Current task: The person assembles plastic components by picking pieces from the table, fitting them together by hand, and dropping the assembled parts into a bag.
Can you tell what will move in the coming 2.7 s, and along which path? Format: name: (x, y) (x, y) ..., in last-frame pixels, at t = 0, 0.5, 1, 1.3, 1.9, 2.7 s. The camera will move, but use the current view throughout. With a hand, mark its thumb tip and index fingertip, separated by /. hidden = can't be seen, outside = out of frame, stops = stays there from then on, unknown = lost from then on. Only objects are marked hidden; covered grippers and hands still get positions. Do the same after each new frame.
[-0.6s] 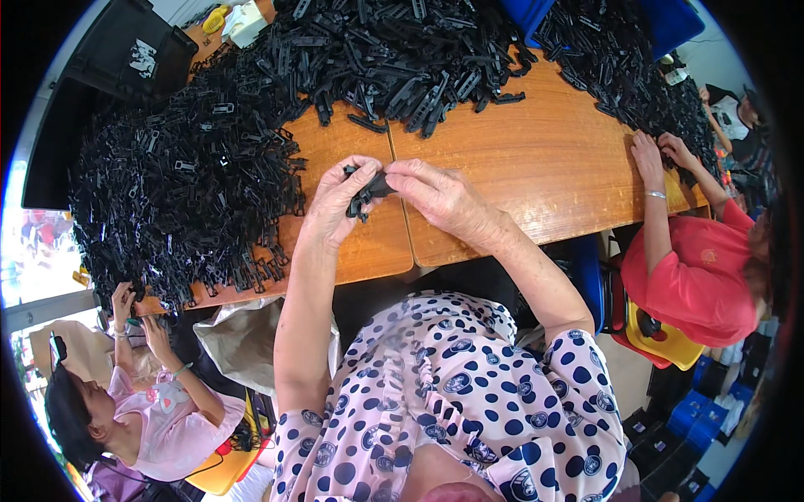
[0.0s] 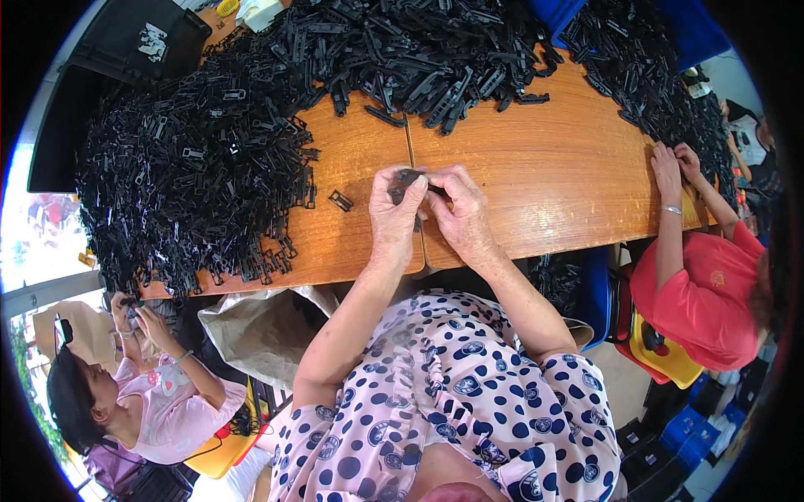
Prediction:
bunch of small black plastic clips: (397, 191) (385, 179) (368, 128) (367, 144) (345, 172) (352, 222)
long black plastic piece: (384, 117) (384, 117) (390, 116) (382, 145) (374, 180) (372, 216)
long black plastic piece: (533, 99) (533, 99) (537, 99) (466, 144) stops
long black plastic piece: hidden hidden hidden hidden (549, 103) (399, 186)
left hand: (423, 180)/(410, 171) (408, 172)/(406, 161) (375, 130)/(371, 117) (367, 147)/(368, 133) (358, 172)/(355, 168) (382, 178)/(390, 185)
right hand: (430, 194)/(428, 180) (412, 188)/(417, 187) (541, 102)/(545, 92) (509, 123)/(509, 113) (552, 106)/(550, 93) (413, 200)/(404, 184)

